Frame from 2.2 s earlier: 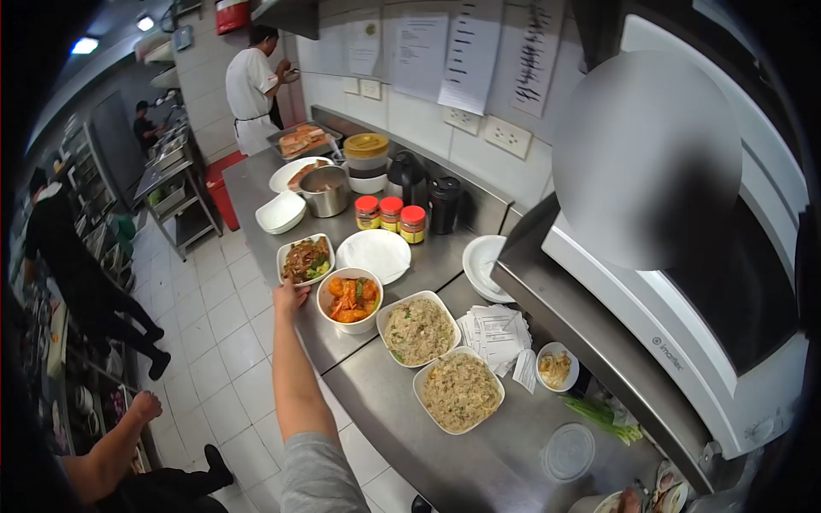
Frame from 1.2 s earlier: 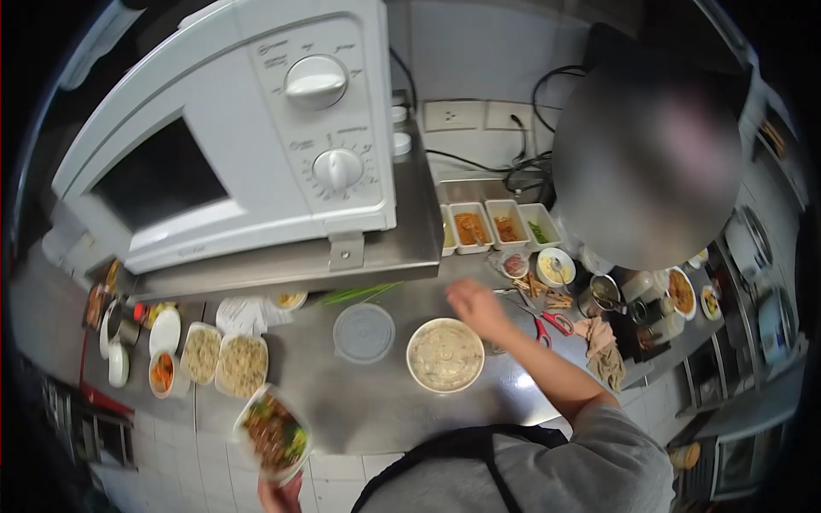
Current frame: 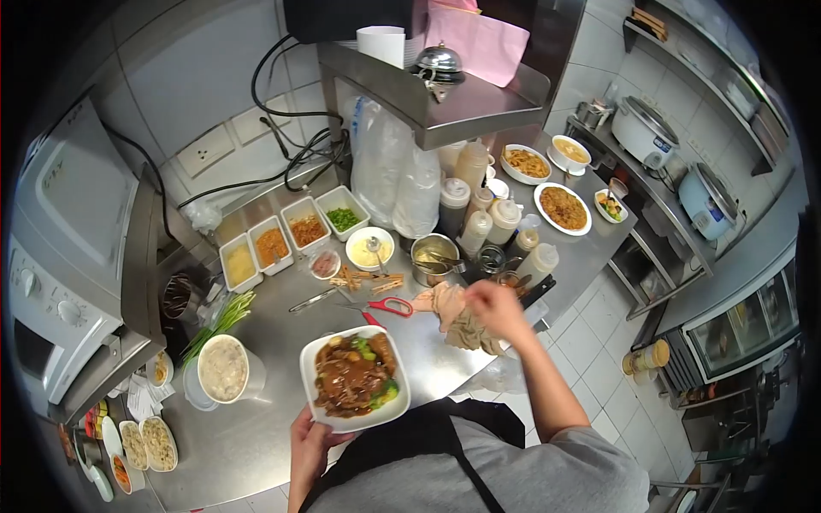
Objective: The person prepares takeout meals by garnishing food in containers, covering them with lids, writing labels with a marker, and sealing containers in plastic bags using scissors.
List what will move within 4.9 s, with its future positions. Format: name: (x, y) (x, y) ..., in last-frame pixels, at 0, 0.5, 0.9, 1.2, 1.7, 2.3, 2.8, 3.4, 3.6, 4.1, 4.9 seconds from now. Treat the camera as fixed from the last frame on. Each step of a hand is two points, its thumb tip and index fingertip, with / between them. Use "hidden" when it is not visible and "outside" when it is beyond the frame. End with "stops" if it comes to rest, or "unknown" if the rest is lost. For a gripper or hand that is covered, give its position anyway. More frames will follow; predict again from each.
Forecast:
square white bowl of braised meat and broccoli: (355, 378) (417, 361) (412, 350) stops
round white bowl of noodles: (526, 163) (526, 163) (526, 163) (526, 163) (526, 163) (526, 163) (529, 162) (511, 146) stops
bowl of yellow soup on a saucer: (570, 153) (570, 153) (570, 153) (570, 153) (570, 153) (570, 153) (570, 153) (568, 151) (562, 146) (545, 134) (544, 131)
white plate with a brown omelette: (562, 208) (562, 208) (562, 208) (562, 208) (562, 208) (562, 208) (562, 208) (562, 208) (562, 208) (560, 207) (540, 189)
left hand: (329, 425)/(334, 400) (396, 397)/(397, 376) (407, 431)/(410, 419) (480, 432)/(481, 419) (633, 285)/(610, 271) (531, 165)/(530, 170) (528, 173)/(527, 176) (524, 161)/(512, 165) (558, 202)/(552, 204) (578, 230)/(568, 238) (581, 211)/(568, 215)
right hand: (469, 305)/(464, 302) (480, 373)/(475, 370) (502, 399)/(499, 395) (550, 400)/(547, 392) (653, 346)/(649, 341) (656, 203)/(650, 200) (599, 171)/(595, 170) (578, 170)/(575, 167) (573, 163)/(570, 162) (558, 147)/(556, 146) (625, 214)/(612, 206)

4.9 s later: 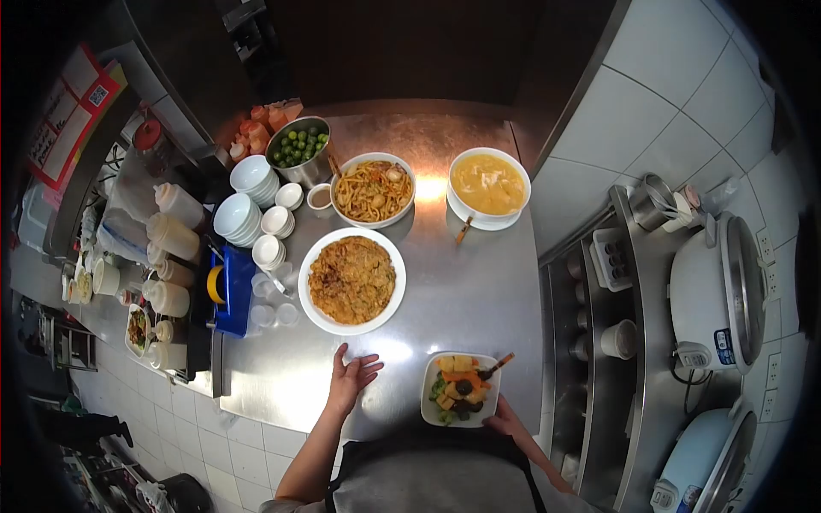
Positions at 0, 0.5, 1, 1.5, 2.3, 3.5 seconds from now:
square white bowl of braised meat and broccoli: (137, 330) (137, 330) (137, 330) (137, 330) (137, 331) (136, 377)
square white bowl of tofu and vegetables: (460, 390) (506, 315) (504, 304) stops
square white bowl of fried rice: (82, 285) (82, 285) (82, 285) (82, 285) (82, 285) (84, 348)
left hand: (355, 358)/(346, 345) (319, 428)/(315, 413) (266, 489)/(266, 476) (193, 490)/(193, 479) (86, 336)/(90, 335) (88, 364)/(89, 356)
right hand: (487, 418)/(487, 387) (526, 343)/(521, 328) (462, 392)/(473, 380) (197, 462)/(192, 436) (147, 355)/(155, 337) (151, 395)/(153, 380)

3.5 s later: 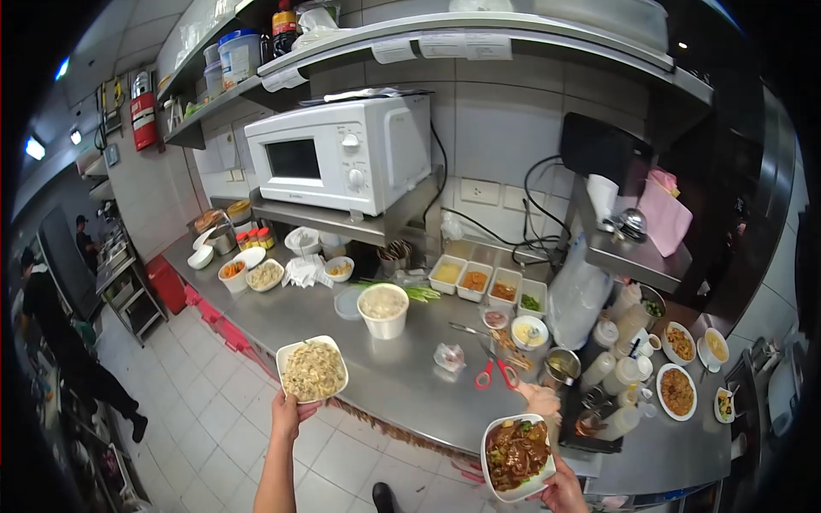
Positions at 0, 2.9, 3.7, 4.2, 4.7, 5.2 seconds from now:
square white bowl of braised meat and broccoli: (518, 455) (687, 457) stops
square white bowl of fried rice: (312, 371) (657, 456) stops
left hand: (294, 395)/(299, 384) (314, 431)/(319, 433) (390, 439)/(397, 437) (381, 438)/(384, 439) (418, 481)/(418, 478) (551, 467)/(552, 458)
right hand: (548, 476)/(541, 460) (485, 417)/(492, 411) (486, 415)/(492, 407) (484, 415)/(490, 408) (431, 477)/(433, 461) (688, 422)/(689, 418)

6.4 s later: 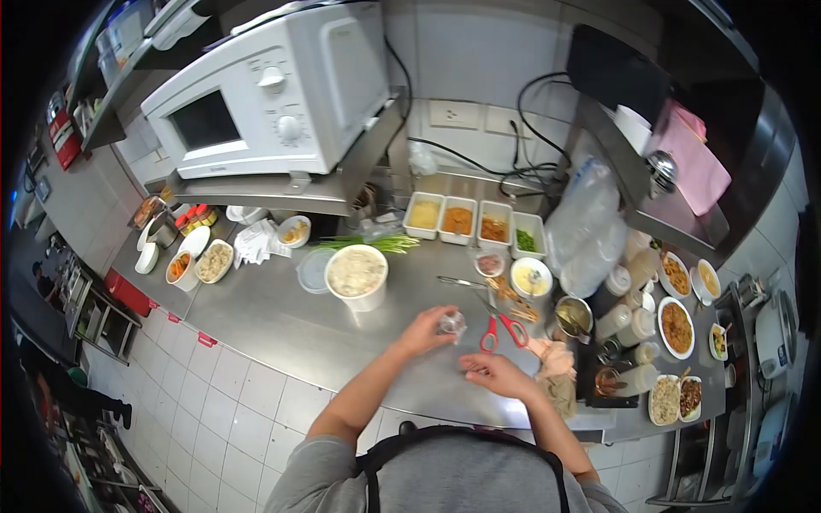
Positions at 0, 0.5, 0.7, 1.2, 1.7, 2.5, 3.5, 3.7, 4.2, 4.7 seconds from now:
white takeout tub of pale porridge: (357, 276) (357, 276) (357, 276) (357, 276) (357, 276) (357, 276) (357, 276) (357, 276) (357, 276) (373, 284)
small plastic-wrapped condiment cup: (450, 323) (340, 264) (285, 274) (290, 296) stops
strip of clear tape: hidden hidden hidden hidden hidden hidden (582, 410) (544, 390) (375, 286) hidden
left hand: (453, 340)/(454, 307) (347, 273)/(336, 250) (301, 275)/(282, 264) (377, 300)/(371, 269) (616, 450)/(627, 442) (641, 398)/(641, 403) (637, 404)/(637, 408) (656, 431)/(655, 430) (320, 251)/(321, 252) (349, 272)/(358, 277)
right hand: (471, 379)/(464, 363) (445, 373)/(442, 361) (440, 356)/(439, 343) (672, 382)/(663, 383) (632, 361)/(645, 351) (657, 395)/(654, 400) (624, 476)/(621, 476) (608, 465)/(607, 465) (412, 316)/(408, 308) (389, 306)/(388, 273)

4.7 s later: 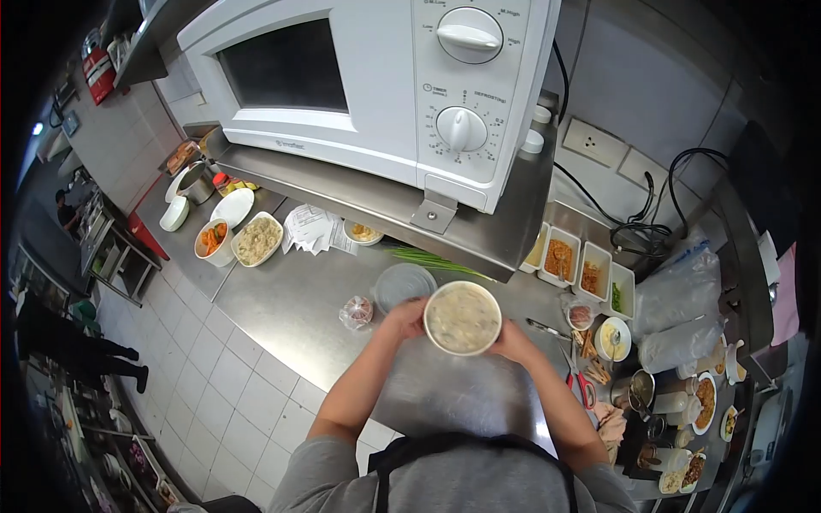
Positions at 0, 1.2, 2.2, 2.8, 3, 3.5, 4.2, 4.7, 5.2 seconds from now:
white takeout tub of pale porridge: (462, 318) (503, 390) (529, 398) (529, 398) (529, 398) (529, 398) (529, 398) (520, 370) (500, 310)
small plastic-wrapped condiment cup: (357, 312) (357, 312) (357, 312) (357, 312) (357, 312) (357, 312) (357, 312) (358, 307) (494, 292)
black marker: hidden hidden (647, 444) (556, 405) (549, 407) (554, 405) (570, 401) (523, 408) (565, 374)
black marker cap: hidden hidden hidden (480, 391) (481, 390) (479, 391) (477, 386) (343, 308) (477, 282)
left hand: (433, 295)/(441, 302) (466, 381)/(465, 375) (595, 470)/(589, 456) (501, 410)/(487, 401) (500, 409)/(487, 400) (498, 410)/(487, 401) (489, 400)/(479, 389) (372, 318)/(346, 303) (503, 317)/(484, 280)
right hand: (478, 351)/(482, 310) (715, 413)/(714, 405) (653, 437)/(631, 461) (533, 397)/(533, 405) (524, 400)/(531, 411) (532, 396)/(539, 409) (557, 393)/(558, 394) (502, 396)/(528, 378) (563, 364)/(559, 340)

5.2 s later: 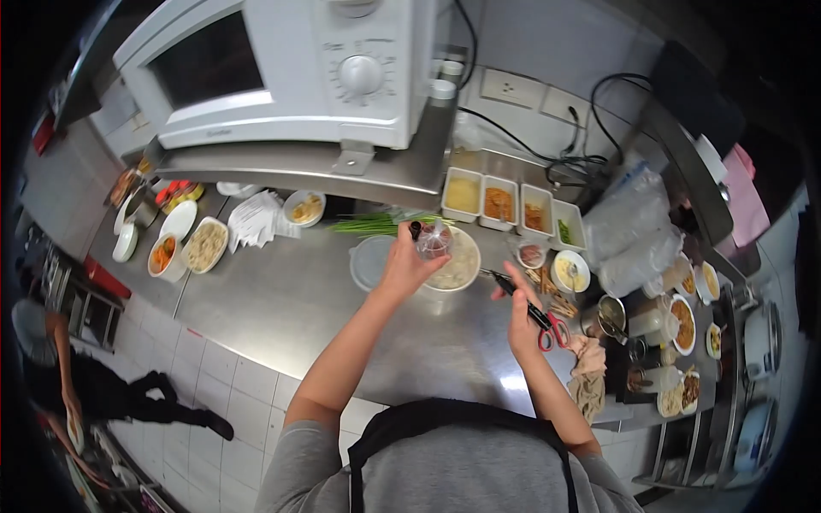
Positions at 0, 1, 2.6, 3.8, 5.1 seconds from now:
white takeout tub of orange stir-fry: (164, 256) (164, 256) (163, 256) (468, 336) (517, 274)
black marker: (521, 300) (554, 385) hidden hidden hidden
black marker cap: (414, 231) (515, 356) hidden hidden hidden
metal garnish spoon: hidden hidden hidden (512, 210) (528, 219)
left hand: (447, 260)/(420, 228) (526, 360)/(521, 360) (168, 270)/(171, 273) (425, 343)/(422, 355) (492, 293)/(489, 286)
right hand: (516, 289)/(507, 269) (577, 380)/(574, 374) (693, 342)/(697, 333) (513, 216)/(513, 218) (542, 237)/(539, 243)

